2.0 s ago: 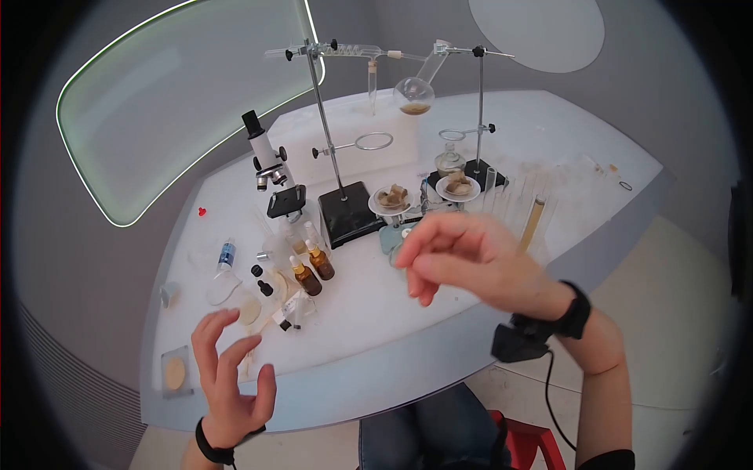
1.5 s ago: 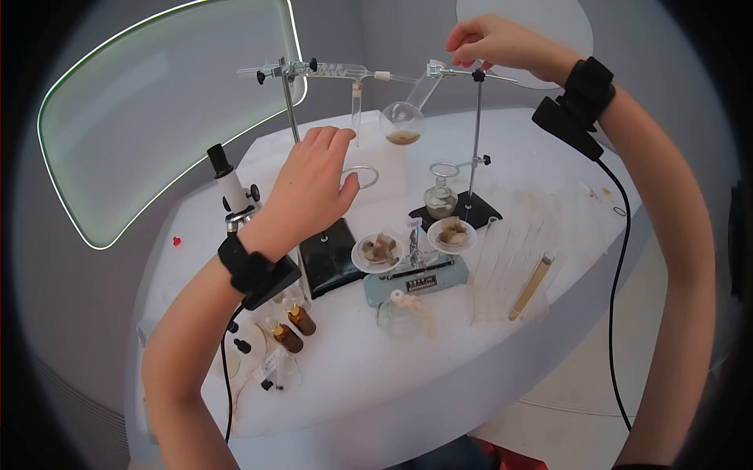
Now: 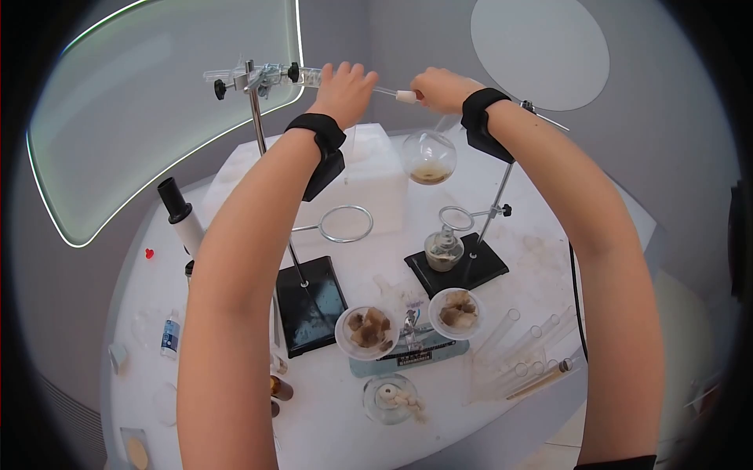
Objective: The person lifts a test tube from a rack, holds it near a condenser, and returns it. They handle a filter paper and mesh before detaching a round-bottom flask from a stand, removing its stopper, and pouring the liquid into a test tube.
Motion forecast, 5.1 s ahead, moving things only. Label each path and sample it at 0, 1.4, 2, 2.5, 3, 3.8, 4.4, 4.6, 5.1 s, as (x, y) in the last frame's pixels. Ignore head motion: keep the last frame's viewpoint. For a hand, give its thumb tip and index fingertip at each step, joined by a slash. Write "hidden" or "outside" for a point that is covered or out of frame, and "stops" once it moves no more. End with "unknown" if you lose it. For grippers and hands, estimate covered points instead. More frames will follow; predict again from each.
round-bottom glass flask with side arm: (431, 153) (430, 177) (437, 192) (441, 200) (448, 205) (440, 205) (448, 204) stops
left hand: (356, 91)/(366, 83) (354, 98)/(369, 82) (404, 121)/(397, 137) (419, 168)/(394, 169) (432, 170)/(405, 180) (460, 175)/(438, 163) (461, 158)/(438, 152) (459, 157)/(440, 153) (459, 153)/(444, 156)
right hand: (426, 101)/(424, 99) (418, 130)/(405, 129) (421, 151)/(414, 143) (441, 143)/(435, 133) (480, 138)/(485, 131) (444, 154)/(457, 165) (473, 115)/(460, 103) (464, 124)/(457, 105) (483, 120)/(469, 103)

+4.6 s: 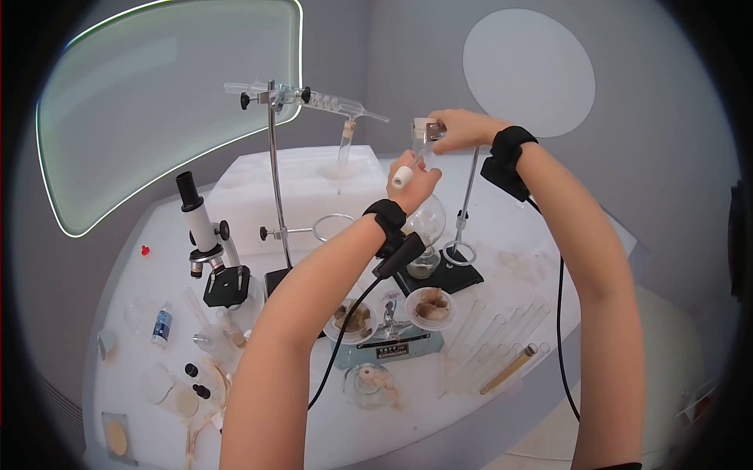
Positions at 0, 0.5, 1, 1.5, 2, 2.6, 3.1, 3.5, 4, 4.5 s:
round-bottom glass flask with side arm: (425, 214) (425, 214) (423, 210) (400, 209) (400, 214) (406, 216) (407, 217) (414, 216) (402, 214) (402, 220)
right hand: (438, 145)/(434, 129) (455, 142)/(445, 127) (447, 135)/(440, 130) (446, 134)/(443, 132) (451, 137)/(435, 131) (449, 133)/(453, 122) (434, 135)/(445, 132) stops

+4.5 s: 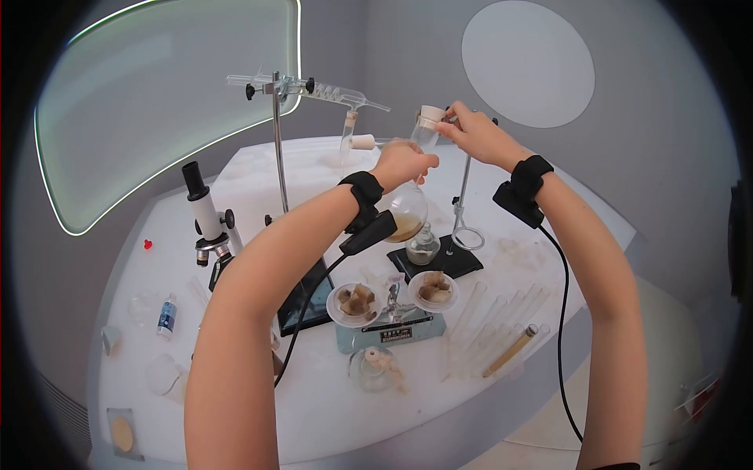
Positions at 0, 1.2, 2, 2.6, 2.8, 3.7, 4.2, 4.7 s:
round-bottom glass flask with side arm: (405, 206) (416, 205) (395, 202) (393, 202) (388, 202) (395, 207) (383, 197) (370, 212)
large white rubber stopper: (432, 115) (424, 115) (425, 113) (424, 114) (425, 115) (412, 118) (396, 104) (355, 56)
left hand: (437, 164)/(425, 169) (425, 171)/(413, 167) (417, 175)/(413, 171) (416, 175)/(413, 175) (415, 178)/(409, 175) (414, 169)/(402, 171) (406, 162)/(396, 166) (392, 159)/(384, 157)
right hand: (437, 124)/(449, 118) (433, 120)/(446, 122) (434, 118)/(445, 119) (436, 128)/(447, 113) (445, 138)/(445, 106) (434, 128)/(445, 127) (438, 134)/(435, 110) (478, 93)/(463, 79)

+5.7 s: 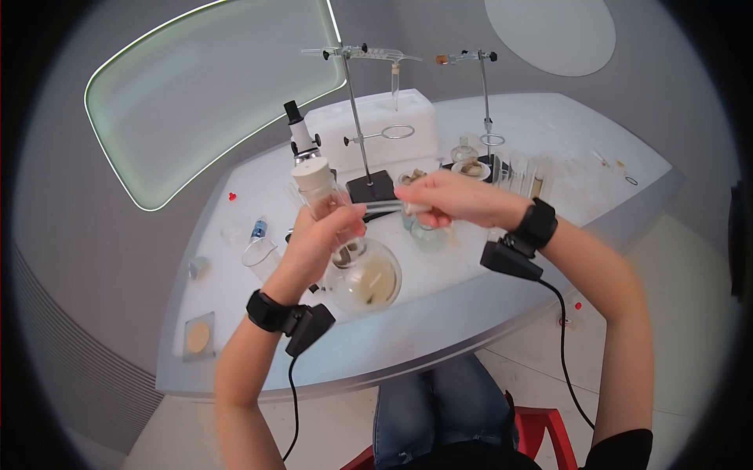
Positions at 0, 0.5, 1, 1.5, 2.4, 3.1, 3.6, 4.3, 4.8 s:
round-bottom glass flask with side arm: (359, 263) (362, 263) (367, 259) (346, 270) (349, 276) (367, 267) (381, 275) (377, 307) (421, 288)
large white rubber stopper: (313, 176) (326, 187) (325, 181) (322, 184) (320, 187) (315, 188) (349, 199) (307, 242) (326, 211)
left hand: (360, 208)/(353, 205) (368, 211)/(359, 212) (367, 204)/(362, 205) (358, 218)/(354, 215) (357, 216)/(357, 215) (353, 206)/(359, 205) (379, 221)/(383, 209) (321, 240)/(317, 250) (315, 188)/(327, 191)
right hand: (397, 188)/(412, 216) (413, 188)/(410, 230) (433, 173)/(415, 215) (400, 206)/(422, 244) (400, 228)/(420, 249) (362, 273)/(367, 242) (369, 266)/(376, 248) (357, 308)/(365, 300) (404, 281)/(416, 272)

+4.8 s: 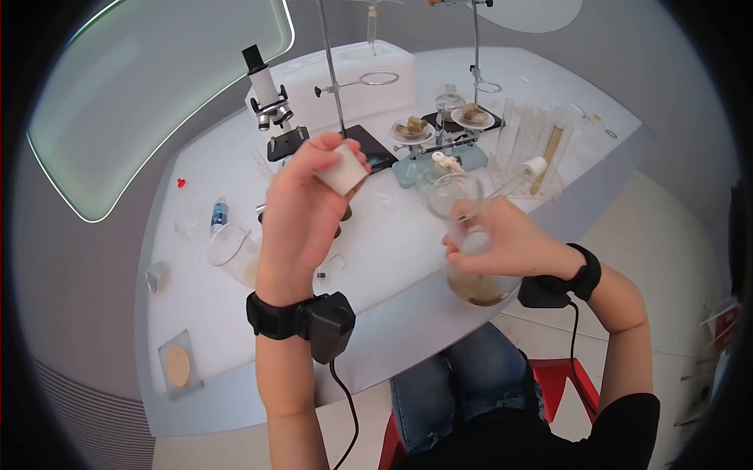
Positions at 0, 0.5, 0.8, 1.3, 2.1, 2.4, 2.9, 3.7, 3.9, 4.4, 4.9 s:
round-bottom glass flask with side arm: (478, 263) (577, 236) (615, 207) (625, 161) (616, 139) (617, 134) (618, 127) (615, 123) stops
large white rubber stopper: (341, 170) (383, 212) (390, 219) (394, 217) (401, 215) stops
left hand: (322, 135)/(337, 139) (391, 226)/(389, 204) (395, 233)/(395, 212) (463, 196)/(460, 170) (522, 140)/(512, 127) (524, 139)/(517, 137) stops
right hand: (456, 257)/(465, 243) (565, 226)/(572, 219) (605, 199)/(611, 189) (614, 157)/(615, 141) (604, 136)/(603, 127) (606, 136)/(607, 126) (606, 132)/(605, 123) (604, 128)/(600, 121) stops

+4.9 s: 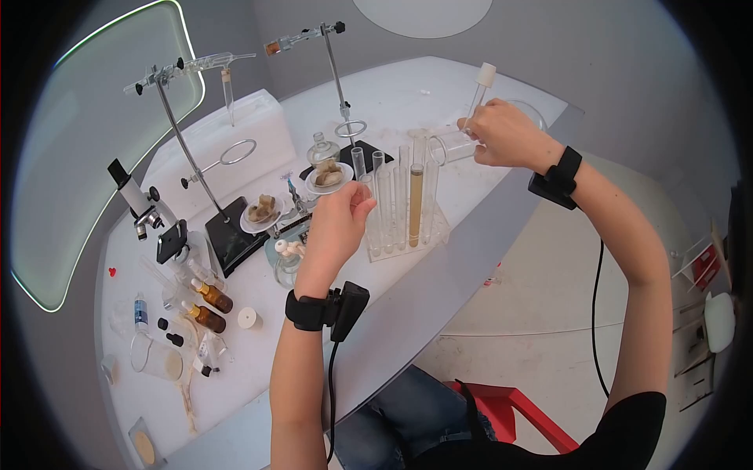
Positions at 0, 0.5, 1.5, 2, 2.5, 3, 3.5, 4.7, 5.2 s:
round-bottom glass flask with side arm: (504, 130) (503, 130) (513, 160) (535, 170) (533, 174) (521, 173) (515, 174) (521, 186) (522, 186)
clear glass test tube: (402, 187) (402, 187) (402, 187) (408, 186) (327, 118) (167, 281) (117, 324) (133, 273) (131, 275)
left hand: (371, 201)/(363, 201) (369, 201)/(362, 200) (424, 184)/(408, 157) (432, 162)/(422, 160) (323, 65)/(311, 73) (161, 242)/(153, 249) (112, 283)/(106, 286) (159, 283)/(160, 288) (159, 289)/(160, 291)
right hand: (487, 142)/(477, 135) (486, 140)/(477, 135) (498, 162)/(497, 149) (522, 167)/(521, 156) (523, 167)/(523, 154) (513, 162)/(506, 140) (506, 164)/(499, 146) (514, 173)/(508, 158) (516, 173)/(509, 157)

